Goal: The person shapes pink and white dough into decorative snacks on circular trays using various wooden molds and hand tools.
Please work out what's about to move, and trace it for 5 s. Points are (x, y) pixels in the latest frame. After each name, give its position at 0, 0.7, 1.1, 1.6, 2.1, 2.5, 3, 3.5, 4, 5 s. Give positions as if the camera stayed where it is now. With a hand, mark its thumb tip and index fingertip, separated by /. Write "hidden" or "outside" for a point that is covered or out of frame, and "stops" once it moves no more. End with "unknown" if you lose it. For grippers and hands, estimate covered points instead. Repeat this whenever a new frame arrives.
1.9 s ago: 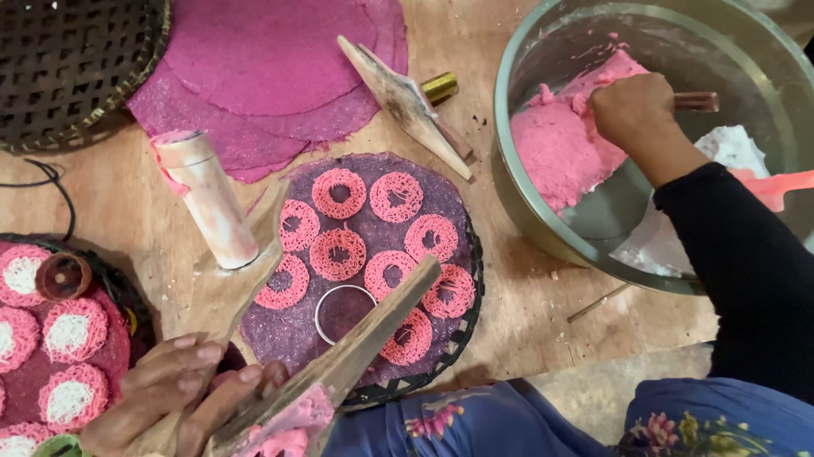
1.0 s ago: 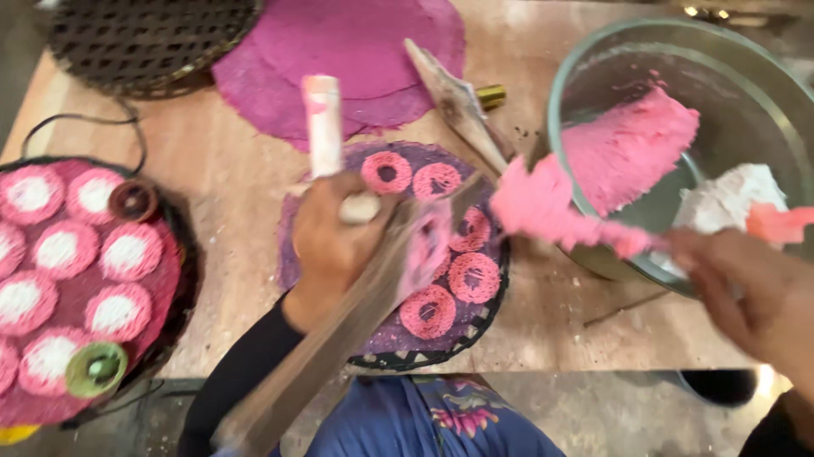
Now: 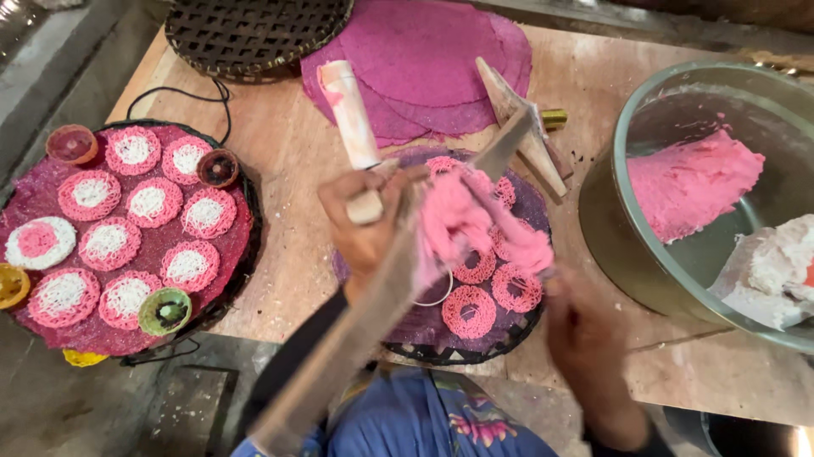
pale wooden press plunger with pink stains: (369, 171) (432, 229) (463, 301) (607, 268) (519, 319) (516, 223) (440, 234) (432, 250) (439, 240) (464, 213)
wooden press with black barrel: (420, 241) (265, 212) (342, 191) (425, 280) (457, 327) (437, 243) (405, 258) (400, 264) (402, 253) (412, 228)
wooden spatula with pink dough: (515, 235) (727, 219) (711, 239) (711, 239) (711, 239) hidden hidden hidden hidden hidden
left hand: (407, 162)/(369, 165) (346, 152)/(310, 138) (458, 213)/(442, 178) (457, 296)/(450, 253) (478, 358)/(474, 319) (431, 299)/(423, 197) (274, 177)/(320, 178) (277, 195)/(304, 203) (301, 194)/(320, 203) (425, 258)/(417, 212)
right hand: (554, 279)/(557, 263) (700, 232)/(722, 211) (457, 279)/(478, 239) (586, 319)/(625, 216) (490, 374)/(515, 278) (547, 303)/(503, 297) (504, 256)/(499, 283) (487, 270)/(497, 281) (489, 264)/(524, 272) (508, 249)/(510, 261)

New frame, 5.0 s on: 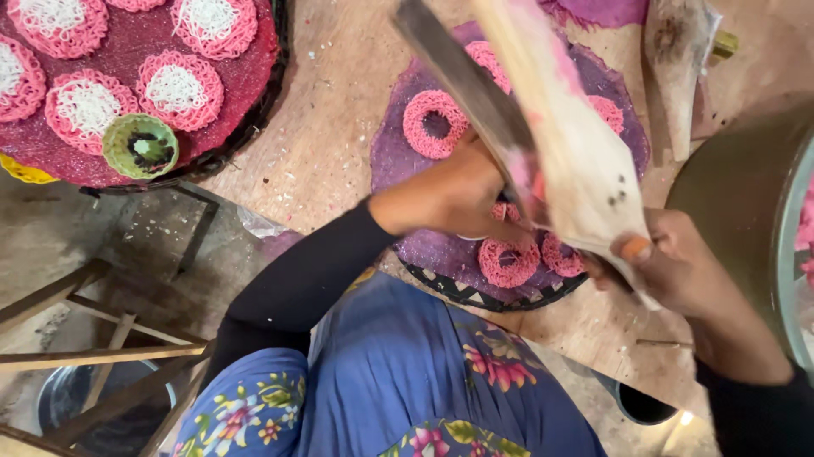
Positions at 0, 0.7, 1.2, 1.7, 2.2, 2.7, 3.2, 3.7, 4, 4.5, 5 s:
pale wooden press plunger with pink stains: (585, 171) (397, 127) (396, 131) (346, 122) (538, 163) (456, 181) (454, 182) (431, 168) (427, 187) (474, 142) (373, 121)
wooden press with black barrel: (519, 165) (304, 120) (298, 121) (250, 132) (454, 180) (406, 189) (404, 190) (354, 154) (365, 185) (397, 134) (282, 119)
white ring mold: (477, 222) (478, 219) (480, 219) (418, 202) (354, 206) (354, 206) (354, 206) (354, 206) (354, 206) (389, 206) (411, 206)
left hand: (531, 217)/(548, 152) (425, 171)/(401, 117) (426, 181)/(401, 126) (389, 177)/(348, 117) (446, 261)/(473, 159) (244, 30)/(300, 94) (271, 68)/(302, 109) (236, 43)/(271, 96) (241, 80)/(269, 122) (456, 206)/(457, 127) (416, 158)/(402, 120)
right hand: (623, 244)/(603, 250) (501, 208)/(504, 174) (466, 233)/(489, 175) (432, 213)/(434, 155) (569, 272)/(559, 231) (516, 204)/(520, 229) (508, 206)/(538, 237) (480, 205)/(503, 202) (482, 220)/(518, 236) (539, 199)/(524, 203) (418, 238)/(411, 157)

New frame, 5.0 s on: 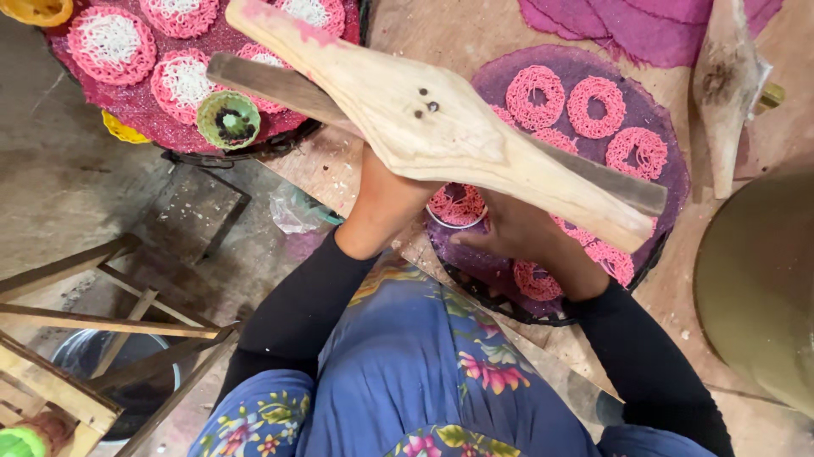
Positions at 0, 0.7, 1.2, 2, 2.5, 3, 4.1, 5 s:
pale wooden press plunger with pink stains: (426, 123) (395, 142) (574, 165) outside stops
wooden press with black barrel: (343, 117) (340, 124) (513, 106) outside stops
weathered wooden press plunger with white shaft: (722, 86) (722, 86) (722, 86) (722, 86) (736, 87) (782, 99) (652, 295) (525, 156)
wooden press with gold barrel: (767, 96) (767, 96) (767, 96) (767, 96) (774, 125) hidden (551, 284) (427, 226)
white ring mold: (457, 203) (667, 345) (668, 355) stops
left hand: (461, 161)/(451, 125) (444, 175)/(439, 134) (536, 201)/(523, 149) (452, 190)/(485, 119) (496, 260)/(486, 239) (513, 267)/(500, 183) (574, 325)/(615, 294) (674, 285)/(691, 246)
right hand: (453, 240)/(452, 162) (635, 356)/(691, 317) (592, 222)/(623, 167) (626, 160)/(632, 122) (754, 132)/(746, 144) (748, 180)/(752, 175) (760, 322)/outside (777, 364)/outside

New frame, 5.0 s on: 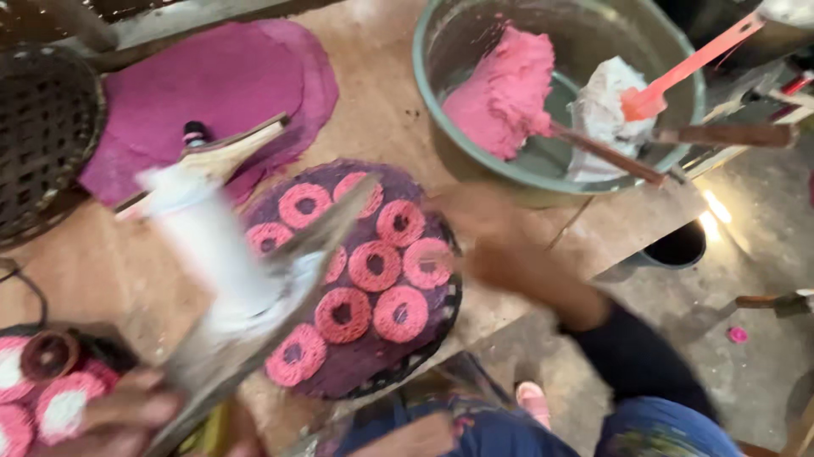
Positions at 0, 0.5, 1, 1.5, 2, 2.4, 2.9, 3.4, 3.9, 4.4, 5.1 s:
weathered wooden press plunger with white shaft: (248, 305) (169, 326) (194, 298) (206, 283) (191, 303) (217, 260) (266, 223) (202, 239) (187, 265) (169, 249) (180, 237)
wooden press with gold barrel: (235, 432) (305, 398) (320, 375) (302, 378) (287, 392) (284, 386) (331, 282) (309, 291) (310, 304) (253, 272) (268, 287)
wooden spatula with pink dough: (604, 152) (580, 64) (542, 49) stops
wooden spatula with white dough: (719, 135) (719, 135) (719, 135) (719, 135) (663, 66) (625, 145) (431, 302) (343, 412) (369, 388) (345, 357) (491, 230)
left hand: (306, 319)/(308, 275) (170, 371)/(213, 344) (159, 357)/(205, 340) (165, 366)/(210, 352) (145, 386)/(180, 357) (198, 299)/(198, 273) (311, 243)/(250, 246) (286, 246)/(238, 259) (268, 266)/(248, 281) (250, 262)/(227, 250) (277, 246)/(224, 243)
right hand: (432, 250)/(435, 223) (600, 76)/(613, 72) (612, 113)/(608, 109) (713, 106)/(719, 117) (634, 116)/(641, 112) (671, 152)/(675, 147) (522, 253)/(511, 258) (400, 309)/(373, 283) (427, 309)/(406, 285) (450, 284)/(453, 265) (522, 246)/(526, 242)

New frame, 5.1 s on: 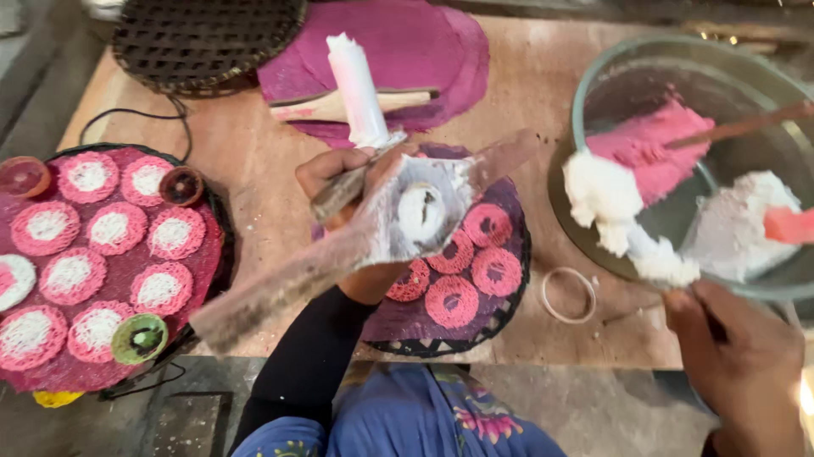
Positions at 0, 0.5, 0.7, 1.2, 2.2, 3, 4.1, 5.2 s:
weathered wooden press plunger with white shaft: (369, 140) (402, 141) (368, 146) (493, 254) (540, 253) (461, 215) (366, 260) (451, 191)
wooden press with gold barrel: (407, 216) (439, 207) (348, 235) (356, 199) (401, 297) (407, 267) (337, 293) (398, 222)
wooden spatula with white dough: (659, 260) (563, 319) (747, 254) outside hidden hidden hidden hidden
round woven tray with purple cloth: (426, 251) (426, 251) (426, 251) (426, 251) (426, 251) (426, 251) (426, 251) (417, 236)
left hand: (458, 180)/(424, 155) (463, 186)/(439, 163) (430, 187)/(411, 162) (389, 226)/(392, 191) (426, 323)/(418, 275) (243, 241)/(287, 159) (193, 242)/(234, 230) (393, 372)/(403, 353)
right hand: (652, 300)/(656, 299) (604, 354)/(607, 336) (812, 308)/(807, 312) (712, 252)/(723, 254) (519, 332)/(538, 239) (523, 277)/(482, 277) (441, 277)/(445, 286) (484, 251)/(434, 226)

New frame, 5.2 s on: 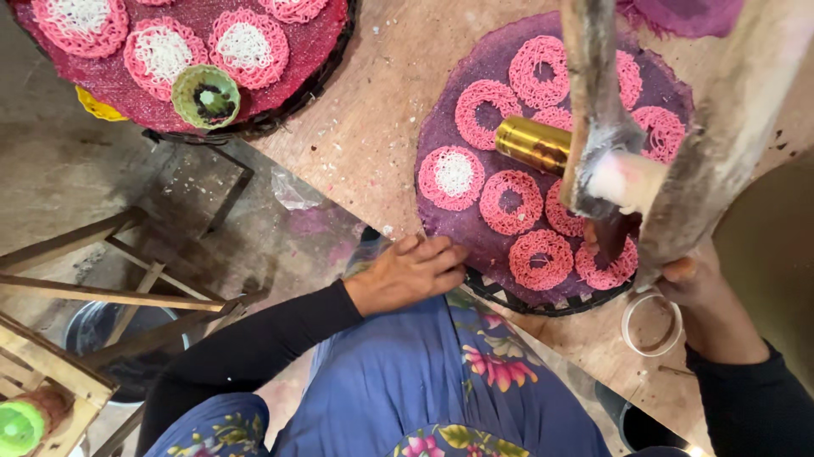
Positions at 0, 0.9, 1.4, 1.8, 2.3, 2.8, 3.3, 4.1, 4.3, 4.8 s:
weathered wooden press plunger with white shaft: (700, 165) (645, 136) (578, 137) (572, 135) (585, 174) (541, 204) (528, 201) (719, 202) (717, 183) (599, 169)
wooden press with gold barrel: (585, 152) (557, 173) (525, 154) (524, 158) (518, 205) (490, 222) (483, 218) (623, 187) (618, 185) (530, 176)
round woven tray with purple cloth: (555, 165) (531, 154) (531, 154) (531, 154) (531, 154) (531, 154) (531, 154) (535, 158) (539, 158) (534, 163)
left hand: (439, 282)/(460, 273) outside outside/(461, 35) outside/(454, 38) (323, 42)/(450, 7) (368, 72)/(422, 133) (370, 68)/(404, 122) (416, 220)/(389, 210) (411, 198)/(393, 182) (380, 10)/outside
right hand: (693, 277)/(614, 183) (719, 220)/(618, 216) (650, 195)/(610, 208) (640, 195)/(622, 217) (660, 254)/(608, 237) (623, 242)/(592, 257) (598, 236)/(594, 264) (709, 276)/(634, 222) (705, 276)/(641, 211) (656, 260)/(595, 241)

